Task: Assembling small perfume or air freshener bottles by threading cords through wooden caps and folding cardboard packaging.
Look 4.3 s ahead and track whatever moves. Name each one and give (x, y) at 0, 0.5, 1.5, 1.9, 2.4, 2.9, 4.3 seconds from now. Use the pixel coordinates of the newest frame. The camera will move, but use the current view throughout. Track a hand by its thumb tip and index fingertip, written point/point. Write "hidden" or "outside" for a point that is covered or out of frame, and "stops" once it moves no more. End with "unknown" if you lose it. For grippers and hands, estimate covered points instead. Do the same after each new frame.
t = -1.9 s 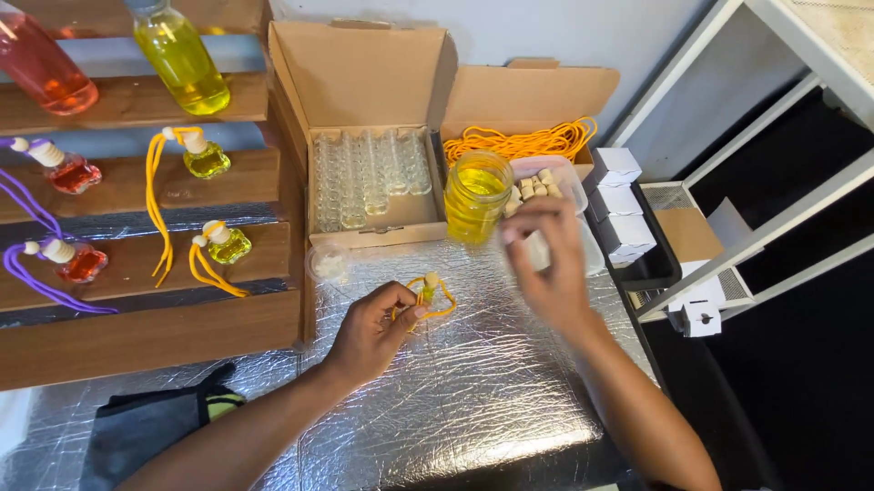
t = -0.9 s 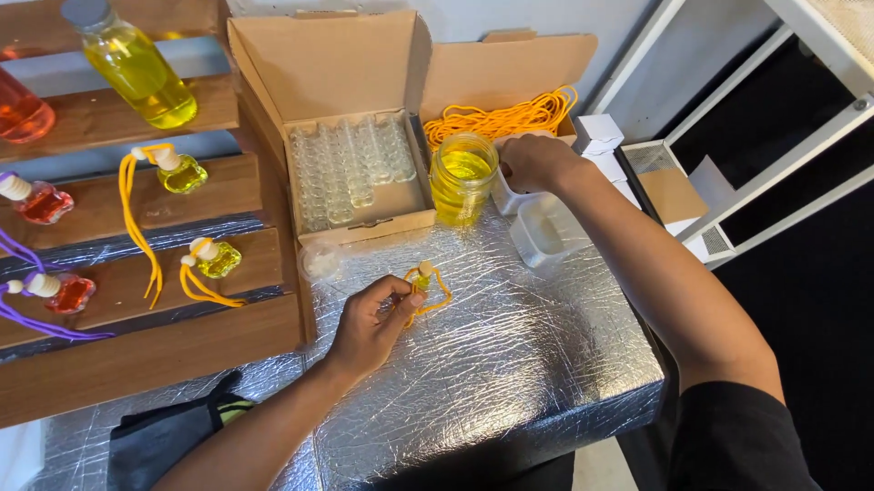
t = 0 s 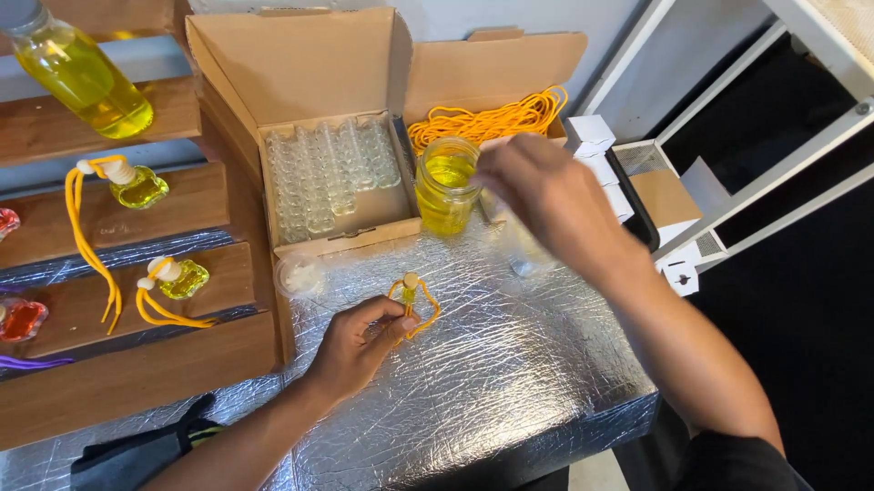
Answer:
orange cord: (425, 321) (421, 324) (421, 328) (418, 329) (422, 326) (419, 326) (410, 333)
small wooden bead: hidden hidden (426, 293) (441, 280) (435, 281) (431, 286) (412, 312)
right hand: (472, 180)/(476, 173) (423, 294)/(428, 277) (436, 301)/(429, 284) (445, 283)/(441, 282) (447, 290)/(429, 268) (440, 296)/(428, 278) (424, 320)/(410, 305)

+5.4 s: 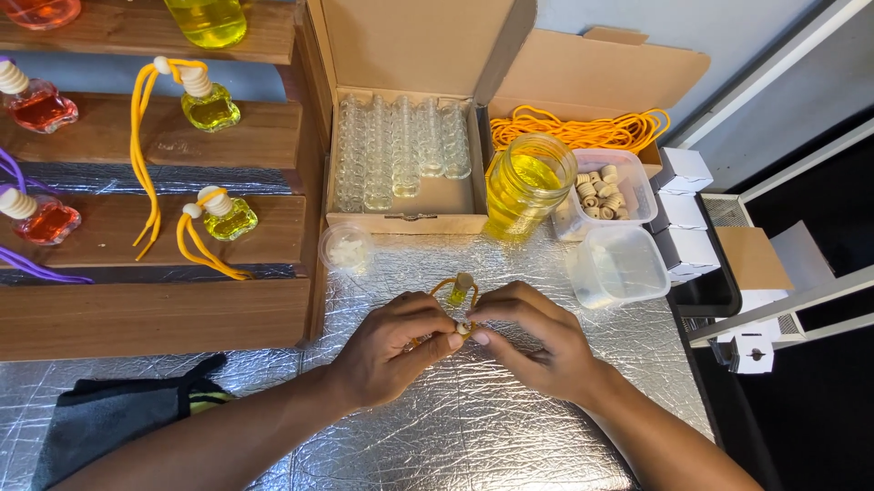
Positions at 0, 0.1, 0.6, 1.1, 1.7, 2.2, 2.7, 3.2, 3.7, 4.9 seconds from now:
orange cord: (471, 303) (471, 302) (471, 303) (474, 303) (474, 302) (479, 324) (494, 326) (436, 348) (437, 366) (454, 392)
small wooden bead: (463, 329) (460, 327) (459, 332) (461, 332) (462, 331) hidden hidden hidden (446, 317) hidden
left hand: (457, 342)/(459, 345) (457, 341)/(460, 342) (454, 341)/(453, 338) (464, 342)/(457, 339) (462, 341)/(462, 332) (465, 339)/(469, 327) (460, 324)/(464, 308) (433, 311)/(440, 316) (454, 333)/(454, 350) (465, 374)/(469, 387)
right hand: (477, 336)/(470, 317) (465, 343)/(464, 322) (463, 346)/(463, 324) (471, 339)/(466, 326) (473, 331)/(470, 319) (507, 327)/(510, 314) (553, 343)/(553, 337) (443, 425)/(451, 416) (438, 412)/(458, 413) (469, 308)/(465, 336)

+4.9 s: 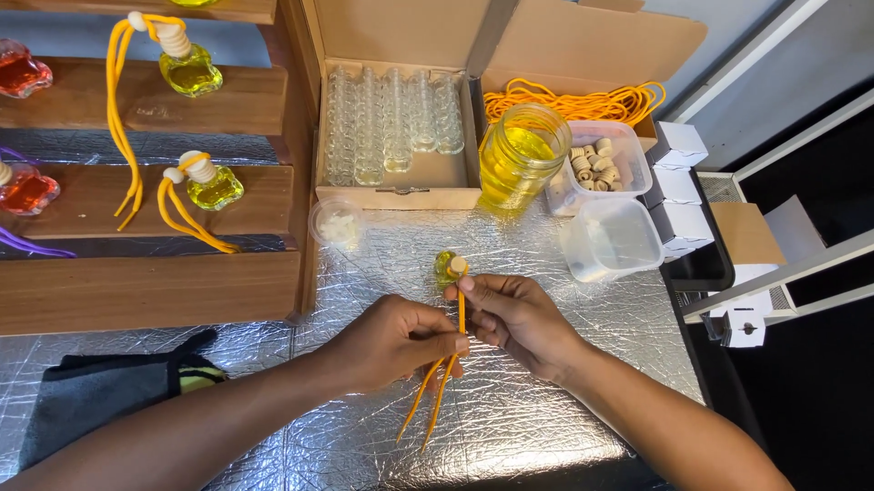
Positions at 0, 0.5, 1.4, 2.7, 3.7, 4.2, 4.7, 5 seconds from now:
left hand: (459, 345)/(464, 358) (458, 335)/(462, 351) (456, 353)/(453, 373) (452, 310)/(450, 324) (455, 312)/(458, 337) (458, 309)/(462, 318) (458, 320)/(459, 332) (456, 322)/(458, 336)
right hand: (463, 279)/(459, 308) (464, 272)/(460, 298) (463, 278)/(454, 300) (459, 285)/(450, 302) (464, 277)/(449, 290) stops

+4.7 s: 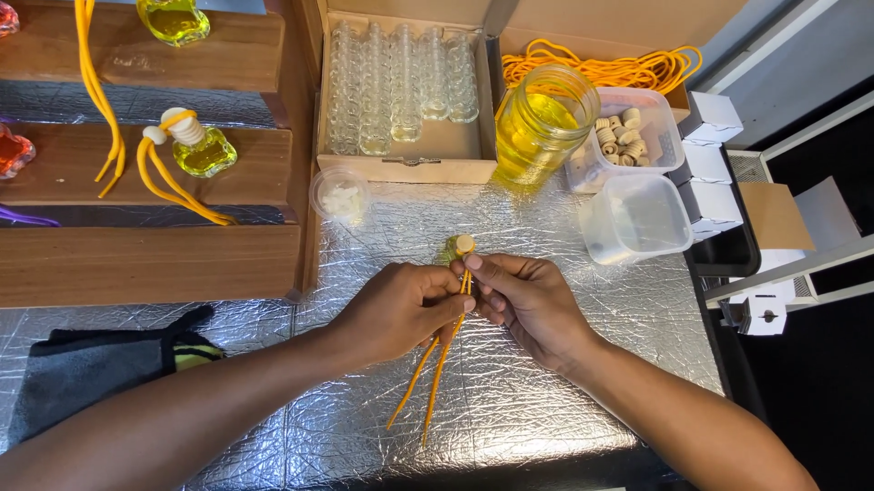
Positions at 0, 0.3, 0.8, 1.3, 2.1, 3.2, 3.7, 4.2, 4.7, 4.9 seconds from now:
small yellow perfume bottle with wooden cap: (459, 250) (460, 251) (462, 248) (465, 249) (467, 253) (473, 265) (467, 254) (488, 232) (494, 228) (485, 227)
orange cord: (442, 344) (444, 344) (448, 332) (447, 332) (440, 333) (407, 334) (398, 329) (426, 231) (408, 240) (409, 235)
small wooden bead: hidden hidden (471, 256) (469, 255) (466, 257) (461, 262) (457, 251) (481, 224) (485, 220) (477, 219)
left hand: (467, 303)/(468, 315) (465, 305)/(467, 319) (459, 274)/(462, 291) (437, 259)/(452, 248) (441, 253)/(457, 248) (449, 264)/(447, 281) (444, 254)/(444, 275) (391, 225)/(410, 250) (485, 333)/(486, 295) (464, 304)/(465, 237)
right hand: (470, 258)/(460, 272) (472, 259)/(460, 271) (495, 236)/(473, 272) (479, 256)/(469, 238) (470, 261)/(475, 247) (459, 271)/(452, 256) (461, 266)/(456, 241) (480, 240)/(481, 220) (484, 235)/(488, 213) (481, 237)/(485, 213)

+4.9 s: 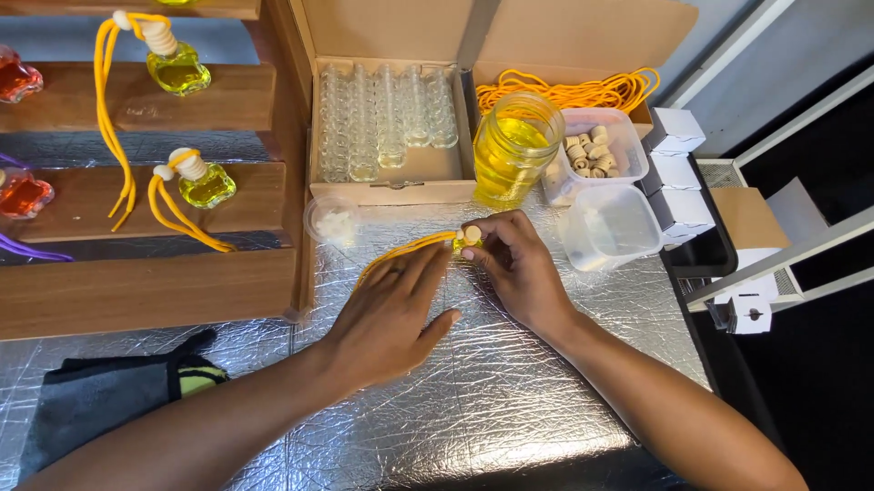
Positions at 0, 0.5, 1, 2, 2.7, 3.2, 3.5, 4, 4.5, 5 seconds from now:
small yellow perfume bottle with wooden cap: (467, 241) (448, 224) stops
orange cord: (396, 252) (368, 231) stops
small wooden bead: (460, 235) (437, 215) stops
left hand: (452, 315)/(449, 252) (447, 290)/(429, 229) (446, 290)/(426, 227) (447, 290)/(424, 227) (447, 292)/(423, 228) (448, 289)/(424, 228) (448, 292)/(422, 228) (447, 292)/(422, 229) (448, 292)/(422, 229) (442, 286)/(428, 241)
right hand: (465, 252)/(467, 230) (467, 243)/(469, 224) (469, 251)/(458, 227) (464, 258)/(458, 227) (461, 264)/(456, 228) (461, 265)/(456, 229) (461, 265)/(456, 229) (461, 265)/(456, 229) (461, 265)/(457, 229) (462, 262)/(458, 253)

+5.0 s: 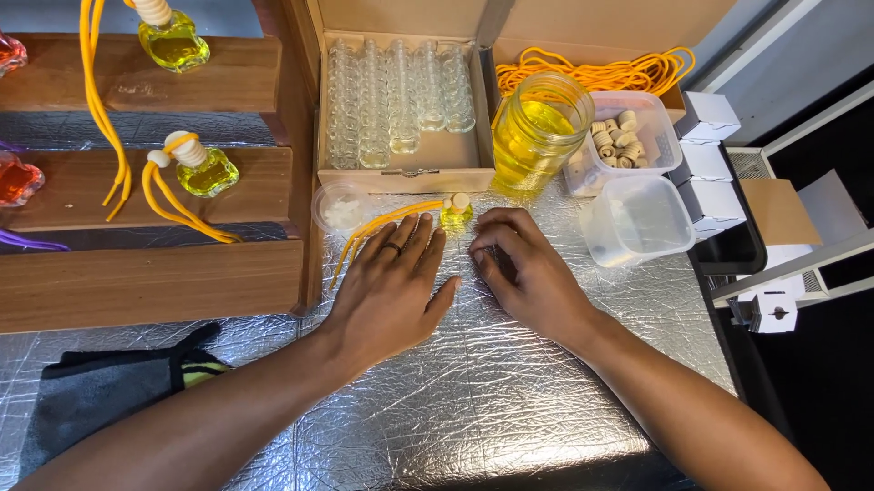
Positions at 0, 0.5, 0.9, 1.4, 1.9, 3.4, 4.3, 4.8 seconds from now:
flat die-cut cardboard box blank: (774, 308) (774, 308) (774, 308) (774, 308) (774, 308) (829, 306) outside (639, 382)
left hand: (456, 281)/(442, 233) (456, 280)/(442, 236) (476, 299)/(472, 288) (477, 313)/(485, 306) (556, 351)/(601, 349) (843, 354)/(843, 352) outside (680, 309)/(659, 277)
right hand: (479, 256)/(475, 246) (477, 259)/(474, 250) (480, 259)/(479, 250) (488, 260)/(485, 259) (673, 385)/(652, 359) outside outside (743, 375)/(734, 360)

